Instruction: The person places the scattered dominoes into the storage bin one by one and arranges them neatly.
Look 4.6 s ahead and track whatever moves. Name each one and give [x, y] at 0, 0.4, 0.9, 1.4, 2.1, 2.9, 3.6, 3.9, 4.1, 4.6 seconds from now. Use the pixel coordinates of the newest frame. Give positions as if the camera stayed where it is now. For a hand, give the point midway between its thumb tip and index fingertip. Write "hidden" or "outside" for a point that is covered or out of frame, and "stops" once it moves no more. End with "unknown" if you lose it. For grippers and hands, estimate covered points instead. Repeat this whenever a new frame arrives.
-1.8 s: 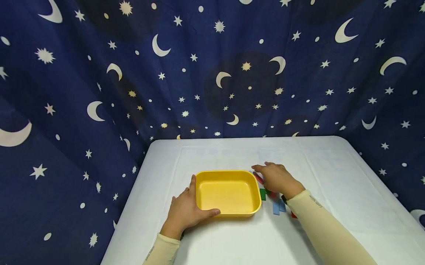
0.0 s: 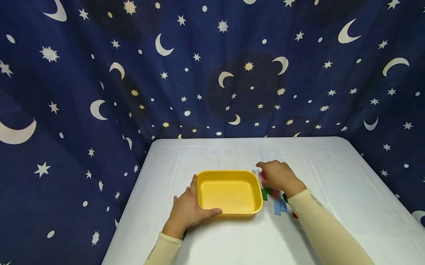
pink domino: [264, 175] [262, 172] [259, 168] [253, 165] [244, 164] [225, 168] [212, 174] [208, 177] [207, 179] [205, 182]
right hand: [267, 175] [265, 171] [262, 167] [257, 164] [249, 162] [229, 166] [216, 173] [213, 177] [212, 178] [210, 183]

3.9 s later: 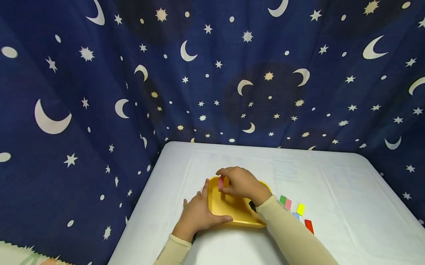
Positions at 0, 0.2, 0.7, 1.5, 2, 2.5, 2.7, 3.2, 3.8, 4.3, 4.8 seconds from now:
pink domino: [220, 183] [219, 185] [217, 188] [216, 191] [215, 192] stops
right hand: [226, 183] [224, 185] [221, 190] [221, 192] [221, 193] [221, 193] [221, 194] [221, 194] [219, 193] [225, 184] [245, 175]

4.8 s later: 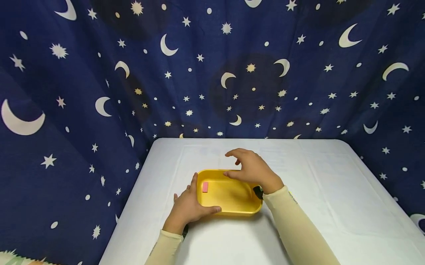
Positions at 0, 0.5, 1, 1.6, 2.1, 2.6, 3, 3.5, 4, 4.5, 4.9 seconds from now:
right hand: [232, 166] [251, 168] [266, 174] [284, 172] [283, 173] [276, 181] [272, 186] [272, 188] stops

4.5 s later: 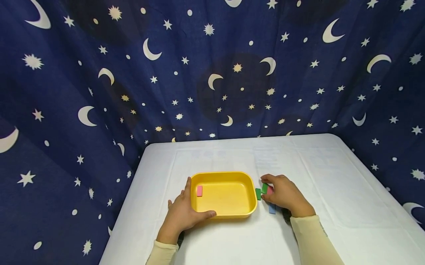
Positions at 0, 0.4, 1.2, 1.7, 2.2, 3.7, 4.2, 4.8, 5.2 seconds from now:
green domino: [265, 188] [265, 188] [265, 189] [265, 190] [266, 190] [265, 184] [264, 181] [259, 176] [255, 174]
right hand: [269, 188] [269, 188] [270, 188] [270, 188] [270, 188] [269, 182] [269, 180] [265, 176] [262, 174]

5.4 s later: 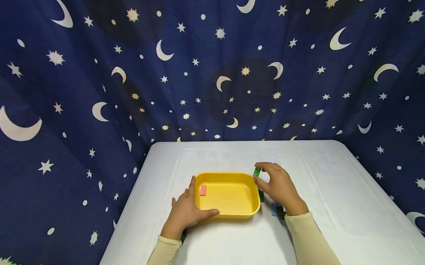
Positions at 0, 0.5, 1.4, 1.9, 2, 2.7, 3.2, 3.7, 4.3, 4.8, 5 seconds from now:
green domino: [257, 172] [249, 161] [226, 158] [213, 160] [211, 161] [209, 165] [204, 173] [202, 181] [208, 188] stops
right hand: [262, 173] [254, 163] [231, 159] [218, 160] [217, 161] [213, 166] [208, 174] [205, 182] [212, 187] stops

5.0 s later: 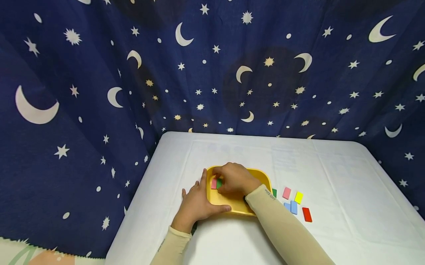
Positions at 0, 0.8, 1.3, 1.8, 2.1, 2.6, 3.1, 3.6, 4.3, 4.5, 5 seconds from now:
right hand: [223, 183] [222, 184] [220, 184] [221, 177] [228, 176] [245, 182] [265, 192] [286, 190] [297, 186] [296, 187] [297, 192]

